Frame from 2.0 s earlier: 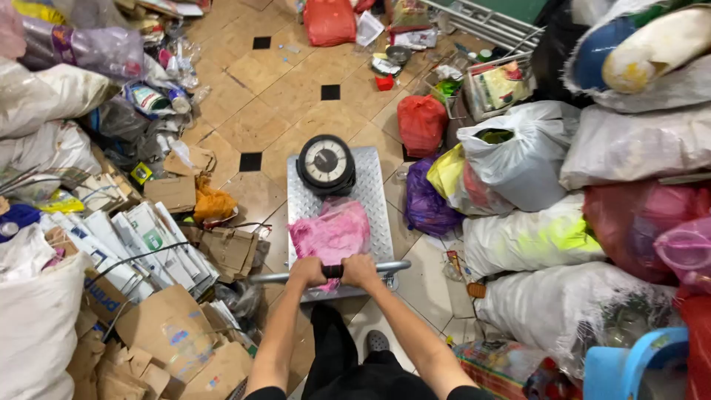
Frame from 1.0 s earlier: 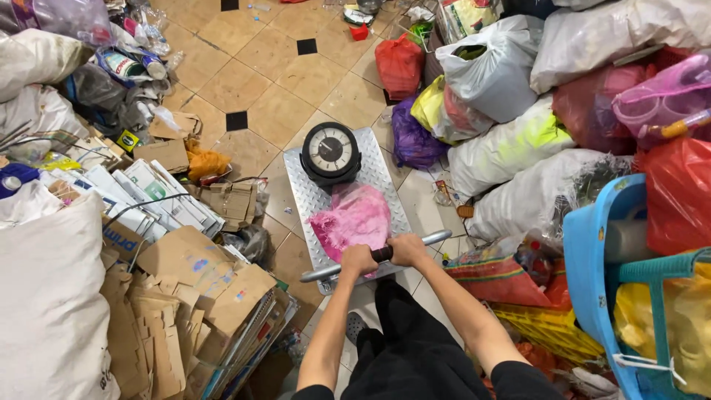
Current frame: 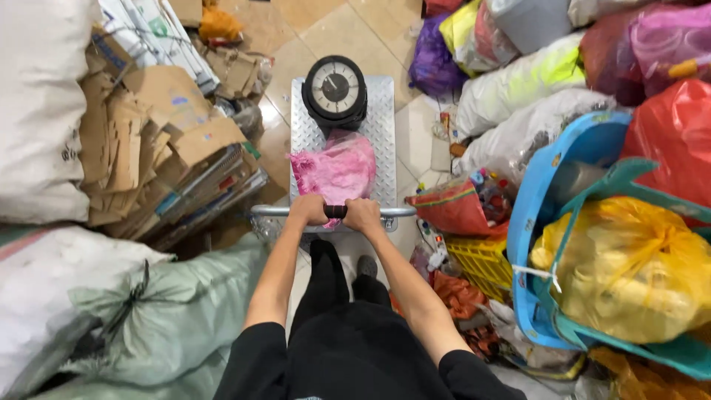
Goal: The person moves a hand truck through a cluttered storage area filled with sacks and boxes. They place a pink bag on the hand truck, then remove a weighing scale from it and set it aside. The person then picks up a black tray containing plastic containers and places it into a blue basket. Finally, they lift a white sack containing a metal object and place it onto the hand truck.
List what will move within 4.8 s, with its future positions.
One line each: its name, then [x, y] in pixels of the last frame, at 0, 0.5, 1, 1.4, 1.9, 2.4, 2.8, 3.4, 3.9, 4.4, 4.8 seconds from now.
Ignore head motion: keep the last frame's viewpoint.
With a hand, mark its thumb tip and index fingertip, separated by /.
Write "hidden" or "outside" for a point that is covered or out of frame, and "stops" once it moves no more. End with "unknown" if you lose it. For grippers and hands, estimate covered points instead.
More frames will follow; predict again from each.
silver metal platform hand truck: [342, 159] [347, 201] [334, 247] [367, 286] [382, 325] [379, 372] outside outside outside outside outside
pink woven sack: [336, 171] [342, 229] [331, 289] [368, 328] [388, 383] outside outside outside outside outside outside
black round clock on stacked plastic bins: [336, 93] [341, 133] [326, 176] [357, 208] [362, 242] [365, 281] [354, 327] [363, 370] outside outside outside
left hand: [323, 217]/[320, 212] [344, 282]/[340, 273] [337, 349]/[334, 338] [365, 384]/[362, 373] outside outside outside outside outside outside outside
right hand: [347, 213]/[349, 208] [365, 275]/[369, 270] [363, 341]/[364, 332] [390, 374]/[392, 366] outside outside outside outside outside outside outside

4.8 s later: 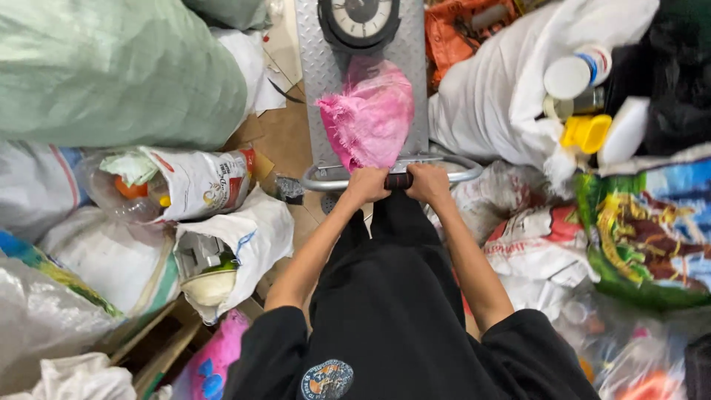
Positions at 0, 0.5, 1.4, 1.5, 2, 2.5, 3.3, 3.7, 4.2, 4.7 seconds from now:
silver metal platform hand truck: [367, 89] [370, 90] [376, 31] [374, 23] [340, 48] stops
pink woven sack: [368, 114] [368, 121] [359, 91] [355, 93] [343, 85] [337, 81] [387, 92] [371, 58] [416, 34] [608, 113]
black round clock on stacked plastic bins: [359, 17] [366, 17] outside stops
left hand: [387, 189]/[382, 179] [380, 180]/[376, 177] [343, 101]/[320, 88] [340, 95]/[310, 90] [330, 94]/[324, 102] [357, 89]/[347, 95] [345, 83]/[345, 78] [314, 35]/[315, 38] outside outside
right hand: [407, 183]/[410, 176] [399, 197]/[402, 188] [376, 147]/[379, 138] [366, 137]/[371, 131] [350, 100]/[359, 96] [334, 106]/[368, 81] [405, 79]/[412, 53] [411, 46]/[429, 30] [495, 70]/[516, 57] outside

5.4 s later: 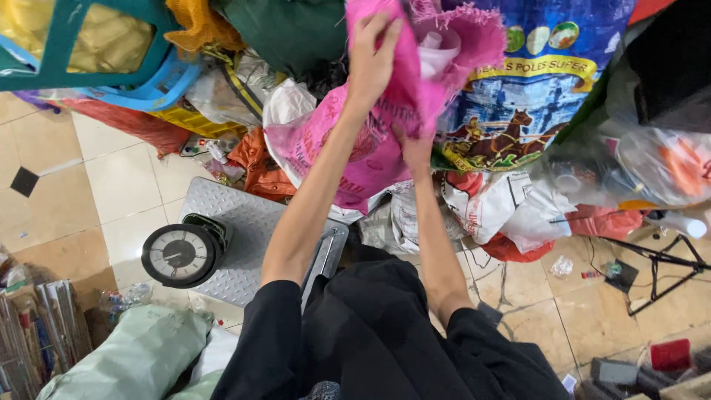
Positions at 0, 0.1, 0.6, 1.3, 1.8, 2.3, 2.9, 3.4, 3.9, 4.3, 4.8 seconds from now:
silver metal platform hand truck: [258, 244] [258, 244] [258, 244] [258, 244] [211, 243] [179, 238] [140, 208] [92, 190] [52, 182] [54, 188] [179, 237]
pink woven sack: [378, 111] [373, 106] [395, 83] [385, 97] [385, 97] [385, 97] [385, 97] [385, 97] hidden hidden hidden
black round clock on stacked plastic bins: [185, 252] [185, 252] [185, 252] [185, 252] [125, 240] [77, 227] [23, 192] outside outside outside outside
left hand: [396, 24]/[389, 14] [408, 14]/outside [367, 150]/[366, 113] [266, 244]/[242, 229] [240, 327]/[232, 328] [176, 301]/[172, 299] [106, 242]/[104, 240] [27, 236]/[23, 233] outside outside [32, 219]/[38, 218]
right hand: [392, 123]/[424, 101] [385, 104]/[425, 75] [404, 99]/[427, 83] [284, 194]/[278, 161] [264, 277]/[258, 272] [200, 256]/[194, 252] [128, 190]/[130, 189] [57, 192]/[55, 190] outside outside [20, 160]/[24, 158]

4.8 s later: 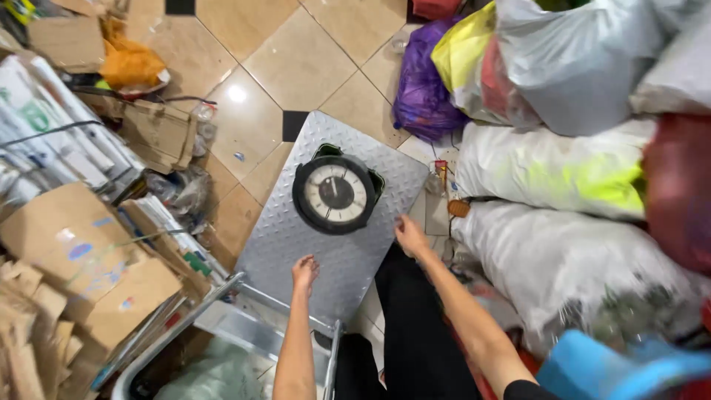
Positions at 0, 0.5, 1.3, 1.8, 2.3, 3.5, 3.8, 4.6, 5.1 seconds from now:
black round clock on stacked plastic bins: [337, 192] [319, 161] [359, 178] [406, 188] [582, 232] outside outside outside outside
left hand: [313, 257]/[315, 254] [291, 193]/[302, 185] [316, 210]/[330, 200] [339, 193]/[356, 184] [475, 175]/[497, 176] [664, 114]/[654, 114] outside outside outside
right hand: [394, 228]/[395, 219] [363, 158]/[361, 147] [412, 183]/[411, 169] [456, 206]/[459, 189] [597, 252]/[585, 244] outside/[699, 183] outside outside outside

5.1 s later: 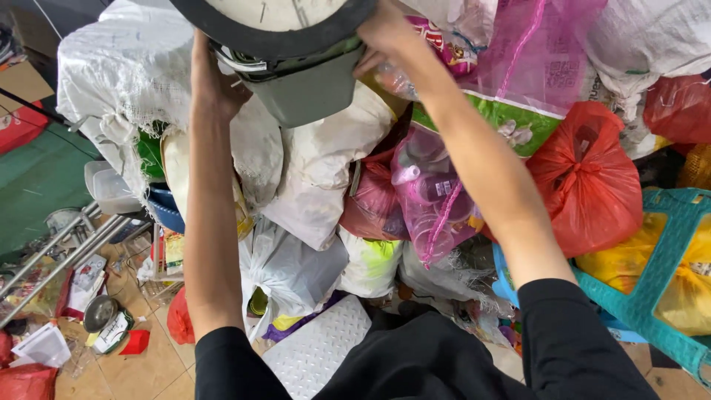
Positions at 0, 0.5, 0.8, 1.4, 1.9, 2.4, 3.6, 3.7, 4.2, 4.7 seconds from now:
silver metal platform hand truck: [314, 353] [314, 353] [314, 353] [314, 353] [314, 353] [314, 353] [314, 353] [314, 353] [314, 353] outside
black round clock on stacked plastic bins: [289, 44] [271, 43] [270, 40] [264, 29] [258, 21] [256, 32] [386, 278] [386, 278] hidden hidden
left hand: [199, 24]/[225, 33] [221, 55]/[237, 56] [202, 28]/[173, 17] [286, 58]/[258, 30] [295, 79]/[255, 27] [288, 83]/[247, 36] [330, 380]/[294, 396] outside outside outside
right hand: [355, 27]/[356, 21] [318, 54]/[328, 69] [315, 58]/[332, 78] [308, 64]/[326, 46] [308, 85]/[307, 44] [312, 97]/[304, 50] [320, 360]/[297, 352] outside outside outside

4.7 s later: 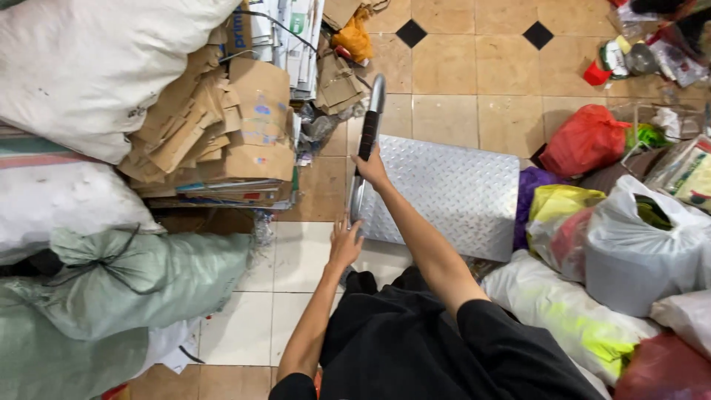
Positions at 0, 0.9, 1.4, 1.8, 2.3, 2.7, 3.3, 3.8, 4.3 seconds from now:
silver metal platform hand truck: [433, 198] [439, 203] [443, 214] [425, 232] [404, 284] [381, 299] [326, 316] [303, 356] outside
left hand: [363, 237]/[363, 220] [382, 131]/[398, 135] [376, 171]/[383, 168] [346, 232]/[353, 229] [330, 294]/[340, 288] [313, 329]/[318, 323] [242, 336]/[250, 329] [212, 356]/[222, 345] outside
right hand: [352, 154]/[371, 140] [358, 160]/[374, 152] [368, 202]/[369, 204] [353, 260]/[362, 255] [340, 319]/[345, 318] [322, 358]/[327, 355] [247, 373]/[257, 368] [215, 394]/[228, 390] outside

